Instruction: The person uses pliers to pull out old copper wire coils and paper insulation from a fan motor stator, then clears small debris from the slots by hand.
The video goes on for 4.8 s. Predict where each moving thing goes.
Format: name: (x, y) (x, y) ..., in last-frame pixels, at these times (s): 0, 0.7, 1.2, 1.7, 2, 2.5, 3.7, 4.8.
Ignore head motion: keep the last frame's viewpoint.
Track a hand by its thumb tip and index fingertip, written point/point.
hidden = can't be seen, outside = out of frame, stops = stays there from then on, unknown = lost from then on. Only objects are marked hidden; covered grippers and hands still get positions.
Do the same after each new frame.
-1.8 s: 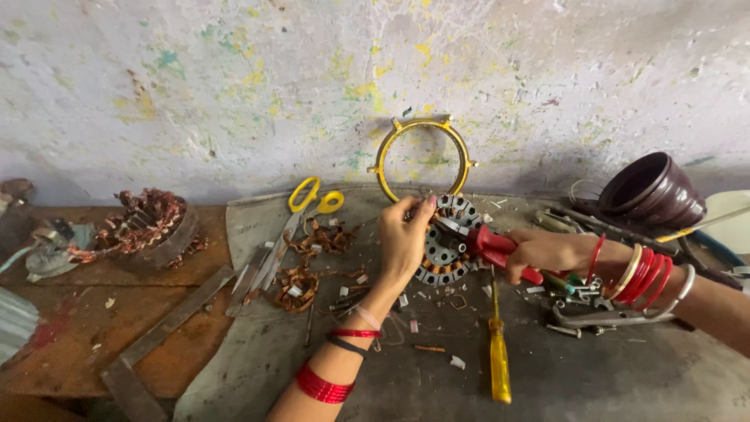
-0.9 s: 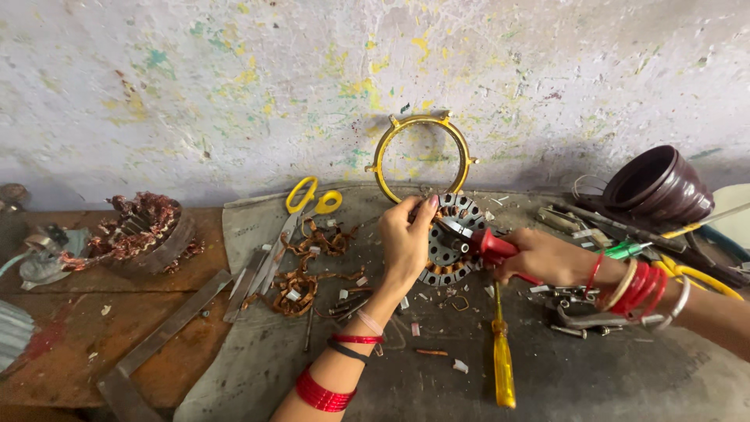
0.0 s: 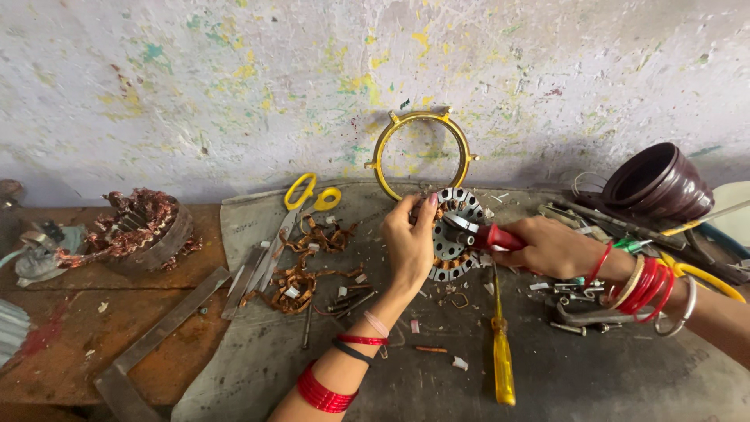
left hand: (433, 198)/(436, 213) (435, 200)/(435, 214) (434, 200)/(435, 211) (435, 199)/(435, 213) (434, 199)/(433, 207) (435, 198)/(435, 217) (518, 265)/(508, 263) (511, 228)/(511, 235)
right hand: (496, 257)/(504, 251) (490, 256)/(493, 249) (492, 255)/(497, 252) (488, 257)/(490, 243) (487, 259)/(497, 249) (506, 264)/(507, 257) (505, 259)/(516, 269) (522, 279)/(507, 263)

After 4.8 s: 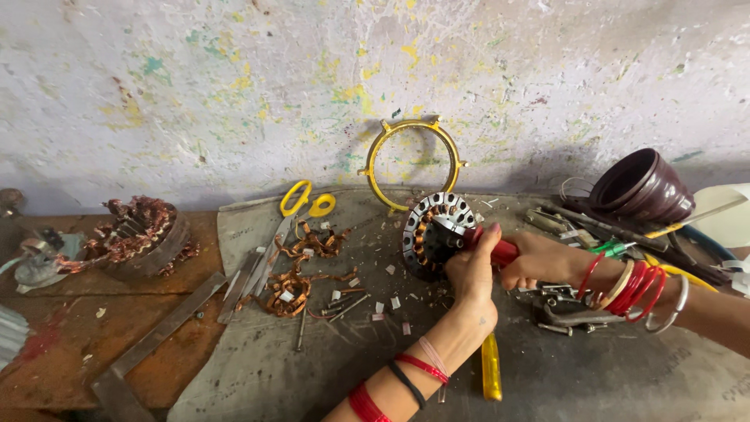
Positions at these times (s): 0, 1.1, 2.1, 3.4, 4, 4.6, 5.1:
left hand: (494, 231)/(494, 238) (511, 237)/(508, 242) (434, 183)/(426, 165) (416, 192)/(416, 225) stops
right hand: (506, 280)/(493, 266) (487, 262)/(494, 267) (483, 258)/(515, 267) (480, 243)/(492, 246) (486, 240)/(473, 248) (486, 253)/(507, 269) (479, 258)/(502, 266)

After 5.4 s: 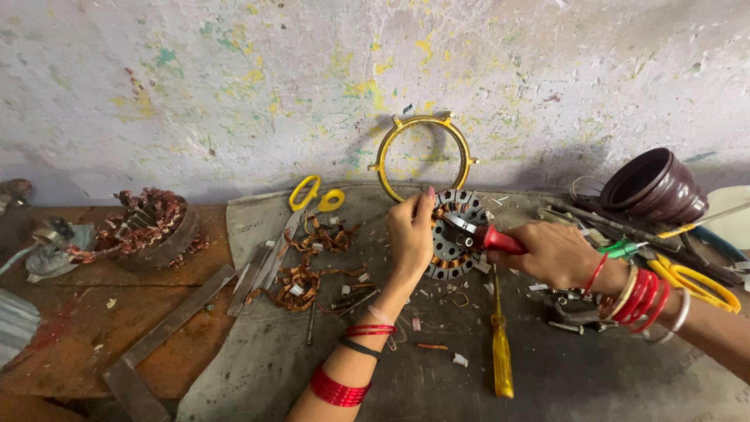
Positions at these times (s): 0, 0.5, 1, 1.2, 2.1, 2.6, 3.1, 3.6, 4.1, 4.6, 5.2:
red-handled pliers: (489, 239) (488, 236) (489, 236) (490, 236) (489, 236) (487, 235) (488, 238) (490, 239) (493, 253) (504, 271) (494, 298)
right hand: (493, 257)/(527, 262) (491, 258)/(510, 259) (493, 258)/(516, 264) (496, 260)/(517, 267) (493, 259)/(505, 255) (490, 257)/(495, 252) (498, 264)/(513, 270) (496, 264)/(516, 268) (500, 254)/(492, 276) (510, 274)/(483, 281) (495, 307)/(470, 331)

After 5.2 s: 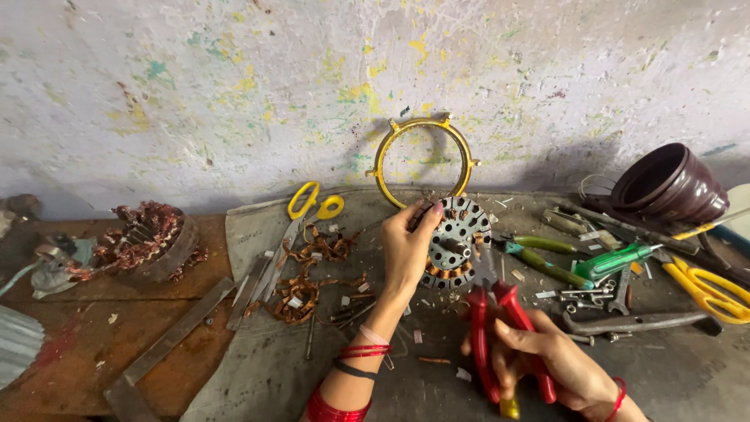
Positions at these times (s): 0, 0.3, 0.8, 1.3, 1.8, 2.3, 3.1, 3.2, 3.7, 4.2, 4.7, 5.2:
red-handled pliers: (497, 311) (529, 296) (485, 330) (524, 305) (492, 324) (493, 324) (506, 306) (502, 296) (470, 282) (466, 281) stops
fan motor stator with copper coils: (451, 243) (450, 242) (449, 241) (453, 237) (436, 254) (436, 247) (435, 240) (429, 232) (405, 210) (399, 213) stops
left hand: (436, 208)/(437, 221) (428, 203)/(434, 220) (418, 208)/(430, 225) (436, 177)/(428, 184) (475, 247)/(450, 231) (452, 203)/(444, 210) (421, 196)/(427, 207) (406, 190)/(413, 206) (369, 173)/(378, 178) (365, 176)/(372, 178) (365, 181)/(375, 189) (362, 181)/(372, 185)
right hand: (498, 321)/(473, 344) (525, 313)/(499, 305) (481, 356)/(472, 353) (517, 325)/(502, 304) (487, 351)/(476, 341) (487, 345)/(475, 340) (504, 322)/(499, 344) (504, 316)/(507, 342) (471, 297)/(489, 317) (469, 295)/(486, 313) (464, 294)/(482, 312) (463, 295)/(478, 316)

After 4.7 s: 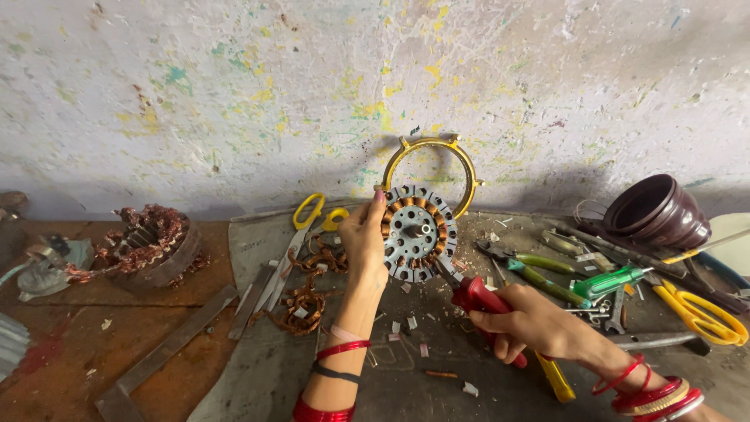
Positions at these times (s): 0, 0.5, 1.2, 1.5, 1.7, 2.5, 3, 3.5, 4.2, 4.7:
red-handled pliers: (475, 298) (472, 296) (475, 302) (480, 300) (480, 302) (477, 314) (491, 302) stops
fan motor stator with copper coils: (414, 233) (410, 234) (413, 237) (417, 241) (419, 241) (424, 245) (440, 238) (443, 235) stops
left hand: (380, 196)/(389, 205) (377, 195)/(385, 200) (385, 199)/(393, 218) (392, 204)/(400, 215) (393, 202)/(402, 215) (401, 203)/(406, 219) (471, 298)/(455, 293) (504, 285)/(499, 303) (506, 294)/(502, 302) (503, 298)/(499, 304)
right hand: (475, 311)/(491, 330) (473, 312)/(487, 334) (471, 325)/(483, 315) (479, 324)/(486, 328) (484, 334)/(489, 327) (488, 345)/(474, 344) (497, 332)/(500, 351) (491, 329)/(488, 350) (489, 343)/(496, 347) (486, 340)/(493, 339)

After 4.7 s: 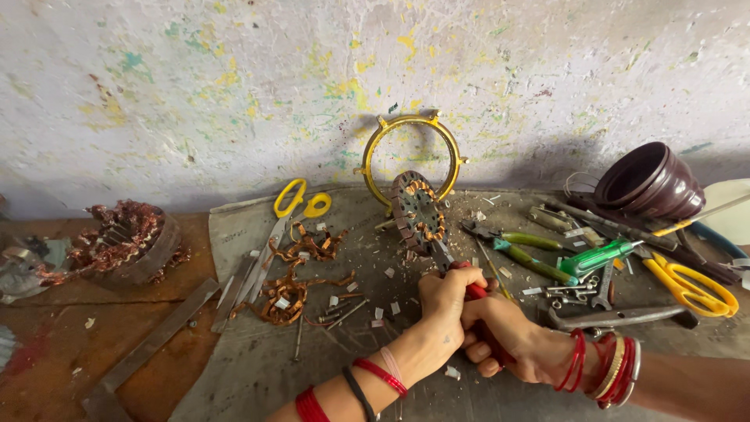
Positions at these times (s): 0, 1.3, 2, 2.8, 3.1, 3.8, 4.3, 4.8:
red-handled pliers: (462, 279) (461, 289) (454, 305) (436, 314) (445, 311) (457, 309) stops
fan motor stator with copper coils: (420, 213) (422, 219) (410, 232) (404, 239) (409, 235) stops
left hand: (478, 276)/(475, 283) (426, 183)/(418, 169) (418, 214)/(410, 181) (410, 219)/(408, 193) (413, 211)/(405, 185) (404, 198)/(406, 186) stops
right hand: (463, 320)/(470, 318) (460, 294)/(442, 308) (473, 320)/(439, 311) (463, 327)/(414, 327) (463, 335)/(432, 342) (478, 335)/(453, 344) (479, 339)/(458, 348) (475, 333)/(457, 347)

